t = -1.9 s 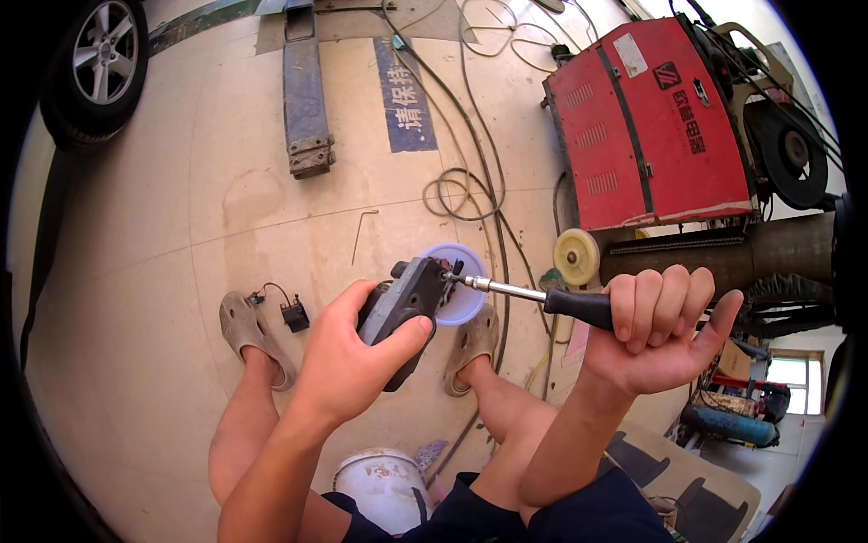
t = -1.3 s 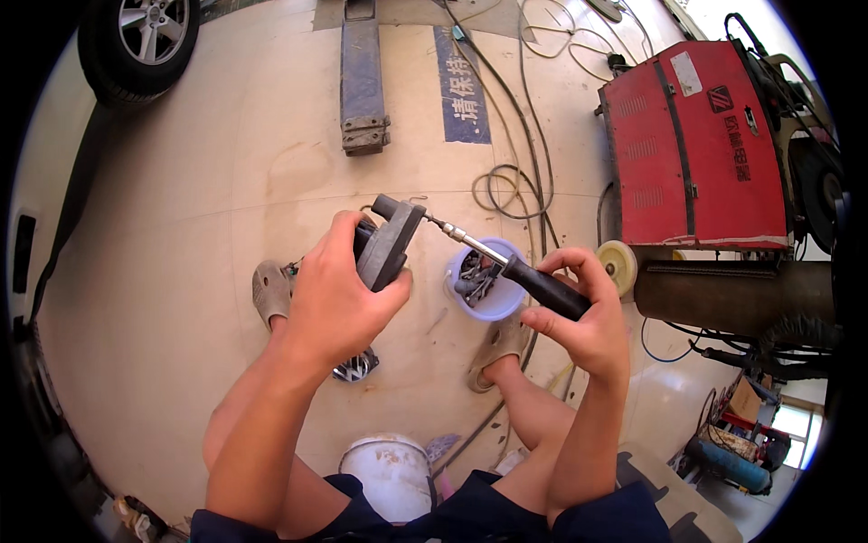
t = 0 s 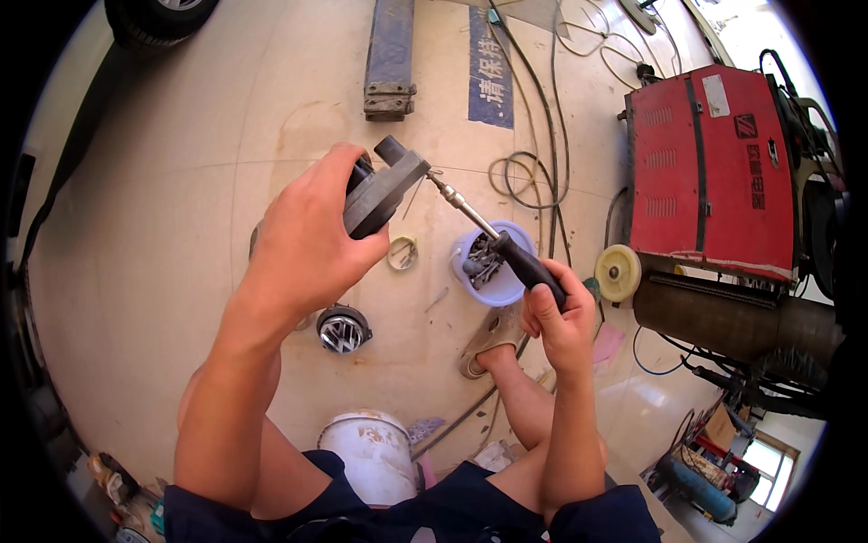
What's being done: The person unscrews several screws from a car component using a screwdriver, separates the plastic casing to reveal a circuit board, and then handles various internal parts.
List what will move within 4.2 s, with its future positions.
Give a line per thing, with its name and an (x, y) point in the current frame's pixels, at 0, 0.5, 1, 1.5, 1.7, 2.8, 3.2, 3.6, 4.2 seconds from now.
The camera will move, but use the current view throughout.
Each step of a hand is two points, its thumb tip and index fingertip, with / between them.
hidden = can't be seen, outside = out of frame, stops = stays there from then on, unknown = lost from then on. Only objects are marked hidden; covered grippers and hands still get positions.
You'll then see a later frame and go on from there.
black-handled screwdriver: (502, 243) (500, 263) (490, 286) (493, 283) (493, 266) (492, 292) (476, 282) (481, 290) (474, 308)
grey actuator casing with cable: (384, 190) (395, 199) (390, 203) (390, 201) (387, 197) (406, 211) (402, 216) (411, 227) (409, 251)
left hand: (375, 219)/(365, 167) (382, 231)/(381, 171) (377, 231)/(377, 174) (376, 231)/(380, 173) (372, 234)/(375, 179) (388, 245)/(397, 187) (375, 245)/(383, 199) (383, 260)/(393, 208) (378, 276)/(412, 212)
right hand: (546, 275)/(528, 277) (522, 289)/(523, 288) (511, 323)/(491, 305) (530, 301)/(492, 299) (506, 307)/(509, 274) (506, 304)/(477, 314) (481, 300)/(488, 294) (480, 300)/(490, 316) (486, 304)/(476, 341)

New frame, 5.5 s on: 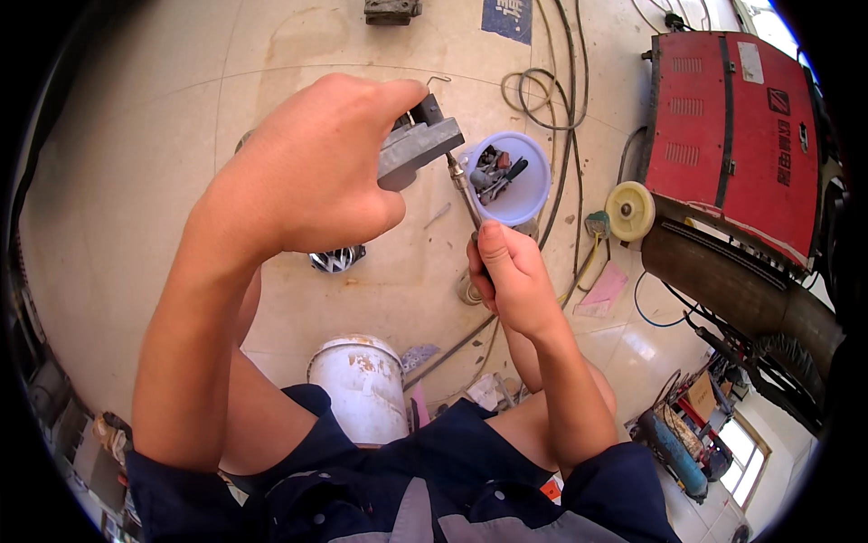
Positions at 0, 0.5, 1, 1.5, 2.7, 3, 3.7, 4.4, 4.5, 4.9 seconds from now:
black-handled screwdriver: (477, 224) (491, 209) (488, 207) (489, 216) (574, 194) (549, 202) (569, 189) (611, 159) (622, 146) (609, 220)
grey actuator casing with cable: (412, 147) (424, 149) (439, 164) (435, 165) (347, 85) (357, 91) stops
black camera module with cable: hidden hidden hidden hidden (497, 160) (497, 160) (459, 166) (509, 142) (489, 123) (425, 73)
black plastic housing shell: hidden hidden hidden hidden (497, 162) (497, 162) (461, 176) (519, 155) (499, 136) (438, 86)
black side plate with metal pin: hidden hidden hidden hidden hidden hidden (453, 158) (506, 140) (484, 120) (407, 74)
left hand: (370, 176)/(414, 107) (387, 179)/(425, 106) (394, 193)/(437, 117) (387, 192)/(434, 119) (345, 70)/(338, 79) (334, 110)/(302, 110) (468, 146)/(456, 146) (458, 25)/(546, 103) (438, 10)/(535, 88) outside/(471, 48)
right hand: (489, 220)/(482, 271) (492, 219)/(495, 236) (493, 213)/(491, 257) (497, 208)/(493, 265) (558, 179)/(549, 188) (535, 204)/(533, 198) (560, 217)/(563, 181) (611, 215)/(596, 154) (624, 220)/(607, 149) (619, 307)/(660, 243)

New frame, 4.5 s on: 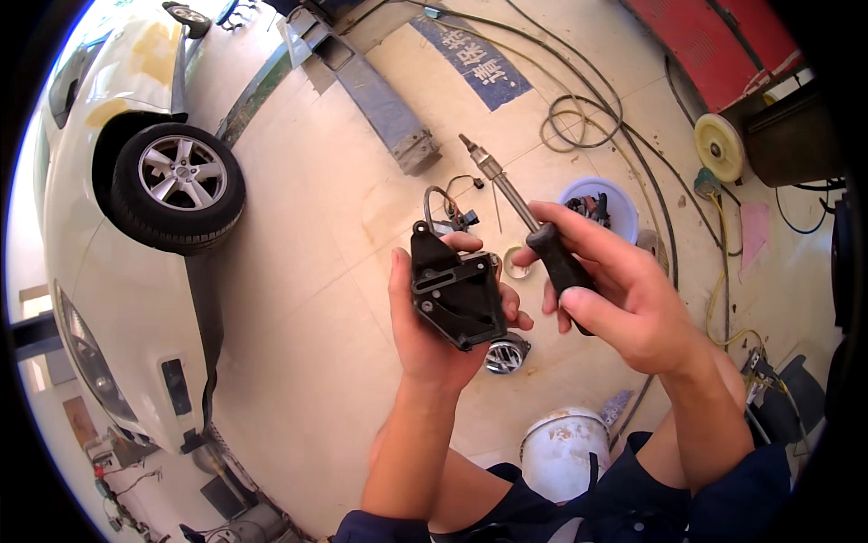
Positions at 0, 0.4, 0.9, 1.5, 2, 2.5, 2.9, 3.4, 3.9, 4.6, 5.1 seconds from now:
black-handled screwdriver: (540, 236) (511, 334) (507, 333) (506, 365) (513, 310) (521, 257) (514, 261) (522, 244) (534, 251) (523, 255) (564, 255)
black camera module with cable: (457, 291) (408, 291) (411, 286) (402, 292) (409, 274) (414, 273) (408, 273) (416, 273) (428, 274) (424, 265) (425, 262)
black plastic housing shell: (469, 292) (420, 292) (422, 286) (410, 291) (413, 278) (419, 280) (413, 280) (420, 280) (432, 279) (433, 267) (435, 265)
black side plate with metal pin: (453, 292) (403, 295) (403, 293) (387, 307) (417, 273) (427, 265) (420, 266) (427, 267) (438, 269) (417, 266) (415, 263)
left hand: (386, 255)/(473, 238) (354, 261)/(423, 249) (350, 266)/(416, 239) (341, 282)/(383, 248) (367, 240)/(399, 237) (356, 248)/(389, 237) (346, 249)/(382, 238) (357, 246)/(395, 241) (369, 245)/(405, 242) (364, 244)/(415, 235) (366, 245)/(416, 232)
right hand: (560, 302)/(541, 239) (574, 374)/(564, 322) (562, 378)/(553, 335) (538, 391)/(523, 390) (555, 318)/(555, 289) (589, 228)/(584, 226) (582, 236)/(581, 234) (585, 212)/(582, 213) (623, 188)/(593, 181) (594, 227)/(599, 215) (590, 261)/(608, 210)

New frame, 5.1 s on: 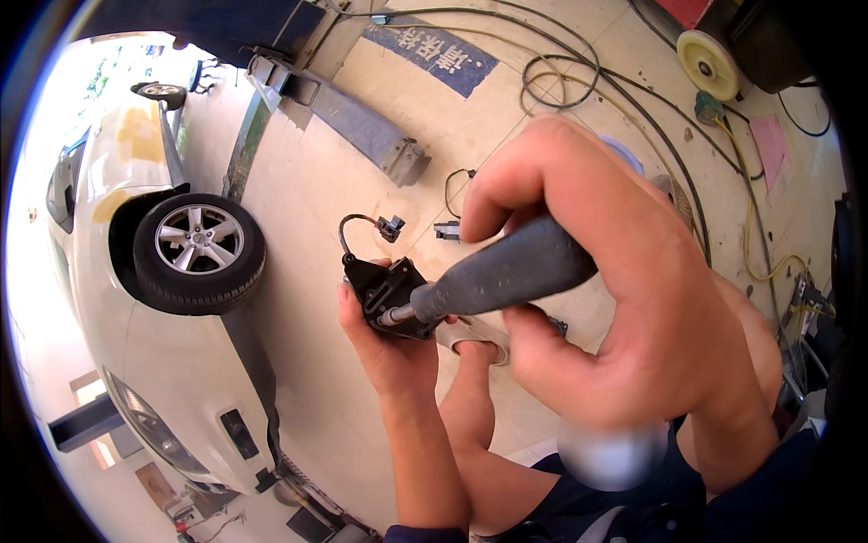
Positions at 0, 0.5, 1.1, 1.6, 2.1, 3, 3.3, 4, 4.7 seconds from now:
black-handled screwdriver: (441, 296) (452, 292) (485, 247) (462, 329) (469, 316) (571, 285) (505, 338) (528, 293) (539, 338)
black camera module with cable: (392, 293) (395, 296) (386, 299) (434, 287) (429, 303) (349, 344) (377, 334) (416, 310) (396, 314)
black plastic housing shell: (401, 293) (404, 296) (395, 299) (414, 309) (433, 319) (357, 345) (387, 338) (423, 312) (408, 306)
black side plate with metal pin: (387, 295) (389, 297) (383, 301) (432, 270) (430, 285) (355, 339) (412, 311) (479, 268) (482, 264)
left hand: (335, 291)/(381, 264) (338, 291)/(383, 264) (326, 298)/(380, 264) (389, 281)/(447, 268) (385, 283)/(433, 269) (294, 341)/(334, 313) (355, 306)/(384, 295) (371, 281)/(419, 277) (340, 290)/(393, 273)
right hand: (487, 290)/(491, 223) (522, 256)/(486, 217) (530, 137)/(539, 136) (459, 326)/(445, 315) (450, 315)/(448, 305) (541, 248)/(546, 252) (431, 308)/(442, 283) (473, 327)/(473, 243) (491, 297)/(463, 247)

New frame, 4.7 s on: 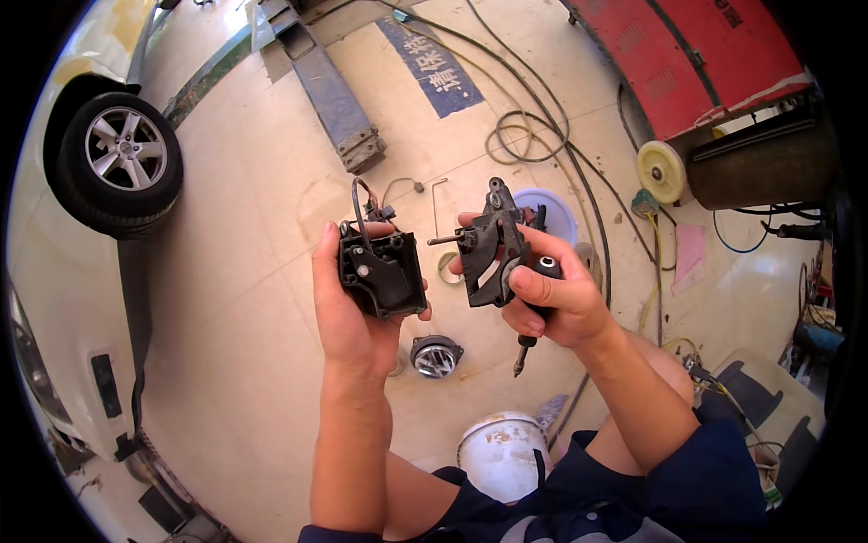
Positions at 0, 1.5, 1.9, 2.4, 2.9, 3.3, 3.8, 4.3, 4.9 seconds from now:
black-handled screwdriver: (534, 318) (519, 341) (503, 337) (533, 333) (510, 329) (514, 291) (503, 270) (494, 269) (493, 267)
black camera module with cable: (377, 274) (263, 331) (254, 337) (326, 309) (406, 289) (408, 264) (410, 270) (411, 269) (408, 263)
black plastic housing shell: (393, 269) (274, 321) (270, 330) (339, 301) (427, 280) (430, 255) (432, 255) (429, 252) (443, 246)
black side plate with metal pin: (491, 247) (477, 293) (479, 301) (470, 297) stops
left hand: (325, 231)/(388, 232) (213, 297)/(272, 271) (227, 305)/(260, 280) (268, 268)/(335, 255) (350, 255)/(416, 227) (346, 235)/(375, 213) (372, 248)/(381, 244) (376, 265)/(381, 259) (353, 263)/(365, 259)
right hand: (517, 269)/(471, 229) (470, 308)/(485, 291) (474, 308)/(483, 298) (484, 315)/(489, 310) (457, 297)/(438, 263) (450, 296)/(446, 240) (448, 297)/(444, 236) (440, 300)/(439, 232) (442, 276)/(448, 241)

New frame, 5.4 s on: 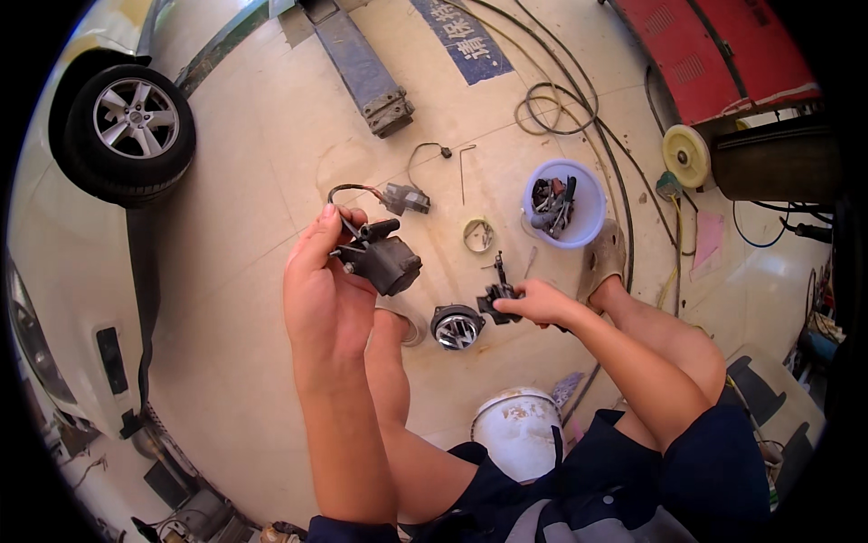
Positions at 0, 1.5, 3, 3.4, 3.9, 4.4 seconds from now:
black-handled screwdriver: (559, 326) (571, 251) (582, 250) (574, 260) (598, 238) (595, 258)
black camera module with cable: (381, 258) (506, 234) (527, 222) (517, 234) (536, 211) (567, 174)
black plastic housing shell: (499, 299) (543, 298) stops
left hand: (325, 210)/(348, 213) (475, 226)/(475, 212) (495, 207)/(516, 224) (532, 228)/(502, 234) (465, 186)/(492, 181) (468, 192)/(499, 203)
right hand: (497, 304)/(517, 313) (519, 266)/(509, 226) (524, 251)/(535, 190) (524, 261)/(524, 205) (547, 217)/(536, 179) (597, 143)/(567, 158)

